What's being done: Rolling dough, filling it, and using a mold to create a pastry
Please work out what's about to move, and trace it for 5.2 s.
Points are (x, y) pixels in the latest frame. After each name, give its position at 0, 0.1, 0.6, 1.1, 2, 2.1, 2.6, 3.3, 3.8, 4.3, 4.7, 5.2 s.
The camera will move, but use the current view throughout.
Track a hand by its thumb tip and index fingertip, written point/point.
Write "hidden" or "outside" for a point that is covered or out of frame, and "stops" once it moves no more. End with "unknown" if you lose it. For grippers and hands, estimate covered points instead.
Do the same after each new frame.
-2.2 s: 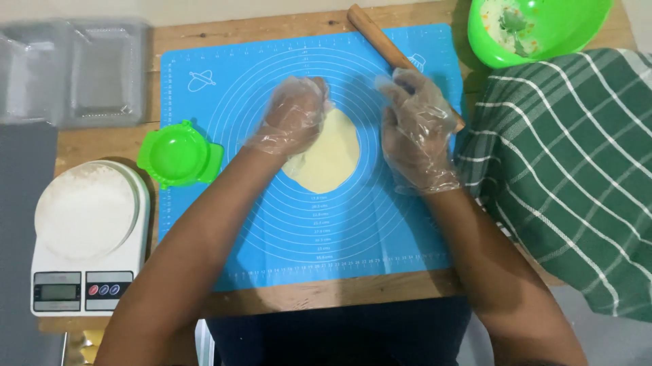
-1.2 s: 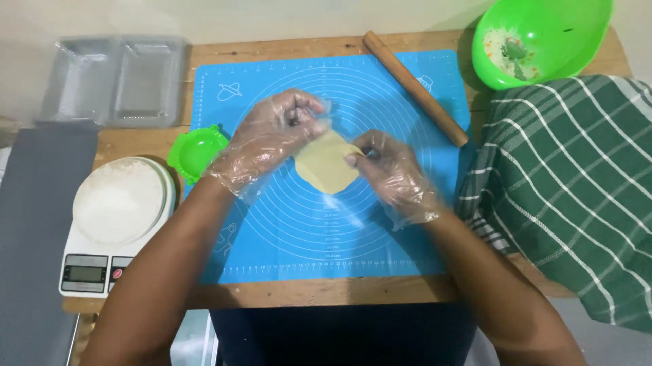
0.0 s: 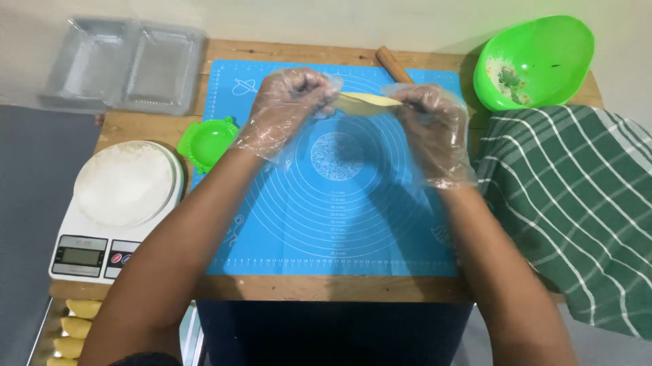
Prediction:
flat round of yellow dough: (365, 103) (358, 115) (342, 151) stops
wooden rolling pin: (419, 102) (419, 102) (419, 102) (419, 102) (417, 102) (409, 104) (352, 166) (346, 151) (343, 142) (342, 146) (352, 163) (347, 146)
left hand: (333, 94)/(332, 92) (328, 112)/(328, 109) (310, 167)/(314, 160) (323, 176)/(322, 157) (384, 200)/(378, 158) (375, 205)/(369, 164) (302, 167)/(291, 131) (308, 122)/(291, 99) (305, 105)/(292, 75) (325, 145)/(307, 137) (336, 181)/(315, 169) (317, 133)/(302, 107)
right hand: (394, 105)/(390, 99) (384, 121)/(380, 115) (357, 176)/(360, 176) (344, 196)/(344, 183) (439, 124)/(437, 118) (436, 127)/(432, 116) (399, 161)/(391, 150) (371, 126)/(373, 103) (365, 113)/(373, 88) (369, 114)/(380, 93) (379, 114)/(389, 96) (356, 93)/(366, 75)

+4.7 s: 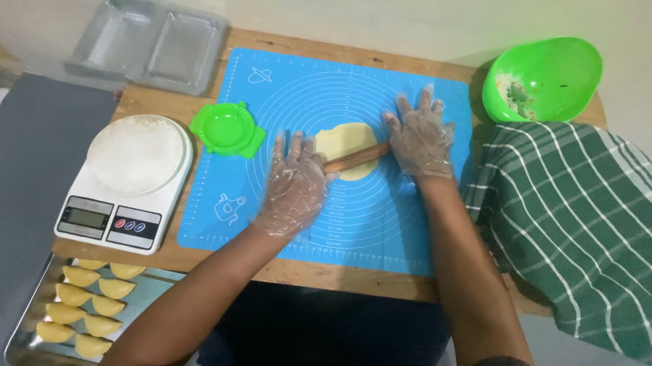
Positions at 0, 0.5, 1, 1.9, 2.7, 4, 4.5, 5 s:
wooden rolling pin: (357, 159) (352, 140) (343, 128) (342, 118) (352, 125) (354, 123) (354, 145) (358, 133)
left hand: (340, 172)/(320, 161) (326, 126)/(315, 99) (316, 110)/(305, 81) (325, 135)/(314, 119) (332, 111)/(316, 87) (338, 113)/(330, 85) (332, 155)/(328, 127) (340, 109)/(327, 86)
right hand: (387, 114)/(399, 97) (368, 92)/(379, 76) (353, 72)/(368, 59) (369, 44)/(377, 60) (370, 73)/(380, 67) (370, 87)/(378, 65) (382, 129)/(391, 111) (383, 110)/(397, 93)

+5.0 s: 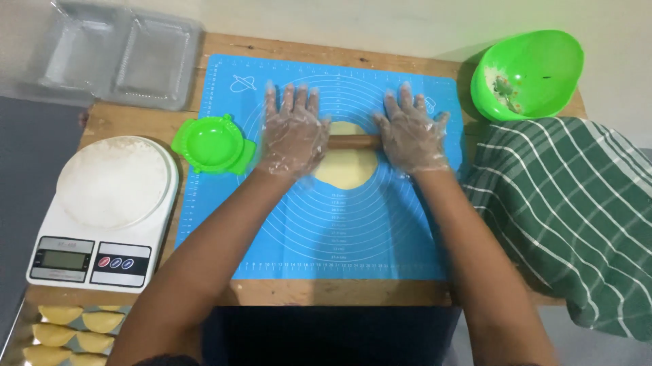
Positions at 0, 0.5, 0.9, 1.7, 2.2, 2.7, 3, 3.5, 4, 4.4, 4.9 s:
wooden rolling pin: (352, 142) (352, 138) (352, 150) (341, 176) (347, 162) (342, 181) (341, 199) (352, 150) (361, 159) (354, 174) (346, 186)
left hand: (332, 118)/(316, 93) (329, 111)/(324, 81) (333, 141)/(336, 111) (300, 167)/(312, 146) (317, 143)/(307, 125) (303, 189)/(308, 158) (296, 206)/(309, 186) (336, 145)/(328, 129) (345, 146)/(342, 139) (337, 155)/(336, 152) (306, 168)/(311, 163)
right hand: (375, 115)/(387, 95) (376, 110)/(385, 89) (380, 149)/(390, 123) (354, 234)/(375, 188) (381, 159)/(386, 136) (375, 195)/(384, 156) (375, 228)/(384, 187) (386, 142)/(393, 121) (382, 184)/(399, 146) (354, 235)/(385, 188) (354, 247)/(369, 204)

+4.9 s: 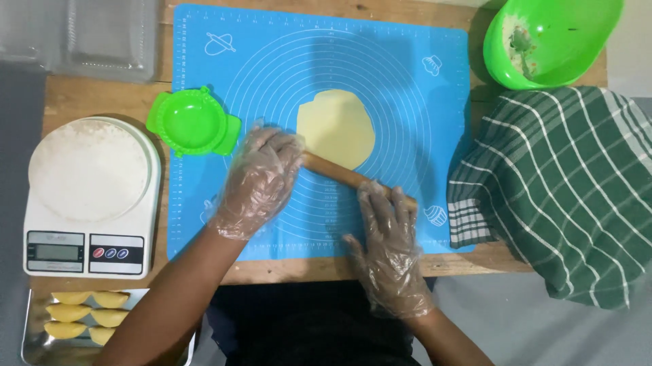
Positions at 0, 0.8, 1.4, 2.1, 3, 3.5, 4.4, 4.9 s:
wooden rolling pin: (341, 174) (339, 165) (341, 145) (349, 116) (343, 119) (343, 108) (346, 173) (350, 136)
left hand: (298, 154)/(303, 149) (300, 156)/(296, 119) (304, 115)/(298, 76) (326, 54)/(308, 15) (319, 85)/(301, 50) (320, 74)/(300, 37) (318, 172)/(312, 135) (332, 91)/(326, 56)
right hand: (348, 235)/(364, 193) (364, 175)/(379, 136) (377, 135)/(392, 100) (374, 73)/(386, 37) (363, 72)/(376, 35) (353, 52)/(362, 11) (361, 221)/(390, 172) (382, 142)/(403, 108)

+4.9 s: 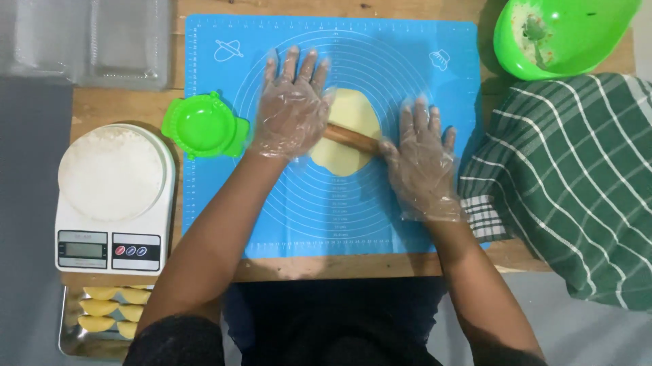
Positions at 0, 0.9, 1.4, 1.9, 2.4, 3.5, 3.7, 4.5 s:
flat round of yellow dough: (342, 132) (342, 132) (344, 136) (341, 132) (345, 136) (345, 141) (336, 147) (439, 109)
wooden rolling pin: (352, 138) (333, 173) (451, 118) (446, 111) (452, 118) stops
green plastic pastry mold: (205, 125) (205, 125) (205, 125) (205, 125) (205, 125) (205, 125) (205, 125) (303, 128)
left hand: (332, 95)/(326, 61) (281, 100)/(290, 83) (344, 97)/(342, 84) (331, 78)/(330, 84) (340, 92)/(339, 89) (344, 112)/(357, 100) (318, 113)/(317, 94) (331, 145)/(325, 149)
right hand: (384, 144)/(405, 109) (377, 185)/(370, 171) (465, 154)/(470, 135) (432, 139)/(438, 113) (379, 101)/(380, 84) (351, 135)/(361, 120) (347, 143)/(350, 135) (443, 96)/(458, 94)

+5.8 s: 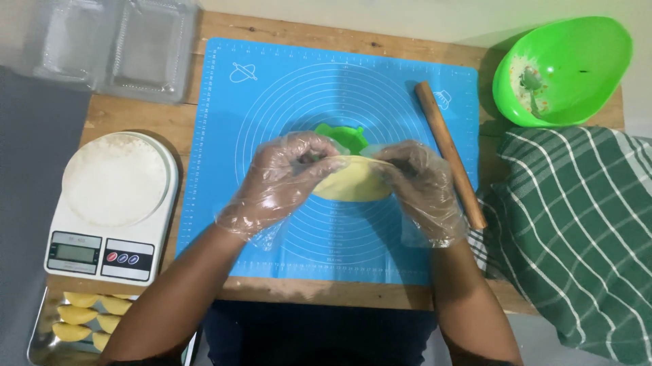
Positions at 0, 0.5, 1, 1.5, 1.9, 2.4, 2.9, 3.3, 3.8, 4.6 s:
flat round of yellow dough: (352, 179) (345, 156) (345, 151) (344, 152) (345, 153) (345, 152) (347, 152) (346, 150) (346, 143) (353, 110)
green plastic pastry mold: (340, 148) (340, 148) (340, 148) (340, 148) (340, 148) (340, 148) (340, 148) (342, 151) (344, 145) (350, 114)
left hand: (341, 159)/(341, 153) (340, 127)/(339, 121) (341, 120)/(342, 115) (336, 120)/(339, 114) (335, 120)/(337, 114) (336, 112)/(335, 112) (333, 110)/(332, 110) (321, 110)/(328, 112) (320, 111)/(318, 125) (325, 95)/(326, 95)
right hand: (375, 163)/(377, 153) (365, 138)/(371, 135) (366, 130)/(371, 128) (360, 132)/(369, 129) (364, 132)/(371, 128) (374, 145)/(376, 130) (376, 146)/(381, 131) (371, 162)/(381, 129) (358, 180)/(370, 106) (389, 139)/(402, 97)

